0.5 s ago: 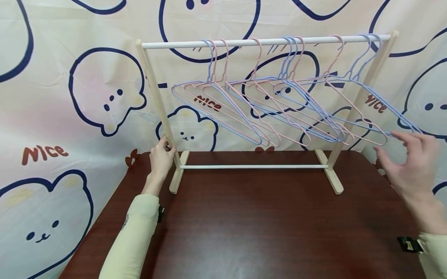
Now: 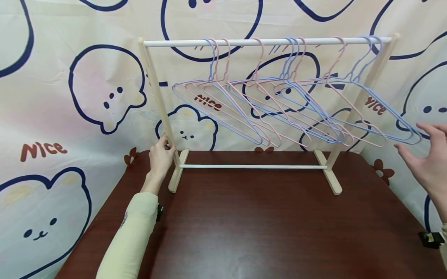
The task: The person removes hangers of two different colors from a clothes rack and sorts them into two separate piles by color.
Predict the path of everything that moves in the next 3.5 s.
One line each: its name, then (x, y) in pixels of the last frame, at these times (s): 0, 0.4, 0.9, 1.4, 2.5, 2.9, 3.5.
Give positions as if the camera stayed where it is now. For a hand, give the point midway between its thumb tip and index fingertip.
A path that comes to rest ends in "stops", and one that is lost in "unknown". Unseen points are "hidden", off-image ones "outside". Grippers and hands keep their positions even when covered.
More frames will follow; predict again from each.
blue wire hanger: (362, 98) (362, 98) (356, 100) (366, 97) (373, 124) (357, 137) (339, 156)
right hand: (408, 131) (404, 132) (394, 132) (401, 132) (399, 160) (391, 173) (375, 188)

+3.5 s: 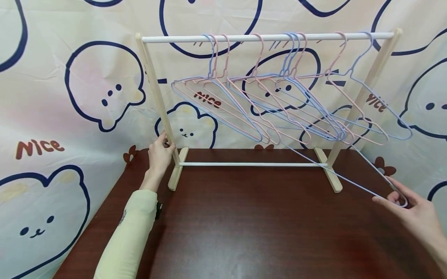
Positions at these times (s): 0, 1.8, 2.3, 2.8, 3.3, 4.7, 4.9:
blue wire hanger: (340, 153) (346, 184) (313, 201) (301, 206) stops
right hand: (376, 186) (405, 221) (366, 225) (349, 222) (345, 220) (357, 194) (364, 181)

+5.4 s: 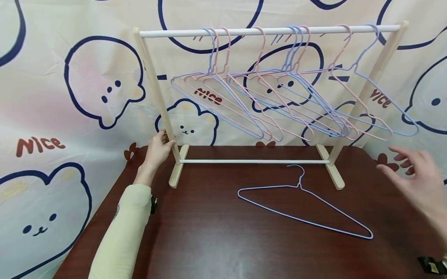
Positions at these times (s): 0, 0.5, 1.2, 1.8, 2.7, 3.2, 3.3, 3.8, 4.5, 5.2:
blue wire hanger: (358, 90) (358, 90) (357, 91) (353, 93) (378, 92) (378, 107) (373, 111) (354, 135) (355, 140) (364, 150)
right hand: (380, 158) (394, 137) (392, 122) (389, 123) (407, 135) (409, 151) (407, 155) (394, 173) (398, 181) (404, 187)

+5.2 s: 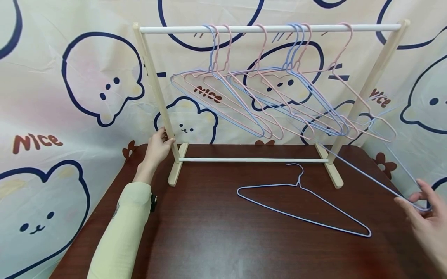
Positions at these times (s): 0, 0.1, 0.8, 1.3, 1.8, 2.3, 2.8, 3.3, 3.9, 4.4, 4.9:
blue wire hanger: (363, 149) (362, 152) (322, 178) (306, 191) (305, 197) (303, 200) stops
right hand: (402, 186) (401, 187) (374, 206) (358, 213) (353, 218) (351, 219) (348, 200) (363, 166) (375, 137) (368, 127) (366, 124)

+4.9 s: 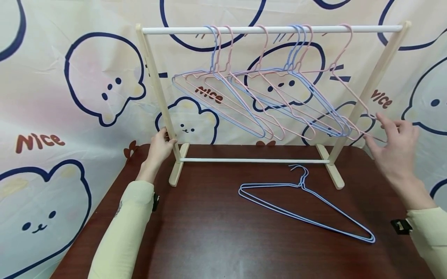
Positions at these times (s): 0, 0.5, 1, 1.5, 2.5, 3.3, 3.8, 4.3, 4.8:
pink wire hanger: (334, 93) (334, 94) (332, 94) (341, 95) (350, 91) (342, 119) (320, 135) (310, 155) (278, 164)
right hand: (368, 125) (367, 127) (365, 128) (373, 133) (383, 135) (375, 157) (353, 170) (338, 181) (316, 191)

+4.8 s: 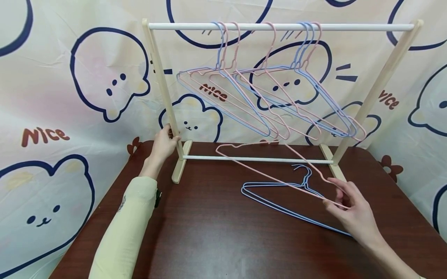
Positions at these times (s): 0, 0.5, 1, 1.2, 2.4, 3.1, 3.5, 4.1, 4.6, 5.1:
pink wire hanger: (283, 164) (261, 177) (236, 190) (229, 193) (219, 201) stops
right hand: (321, 191) (301, 200) (275, 207) (266, 209) (256, 220) (285, 181) (308, 163) (341, 142) (347, 131) (341, 126)

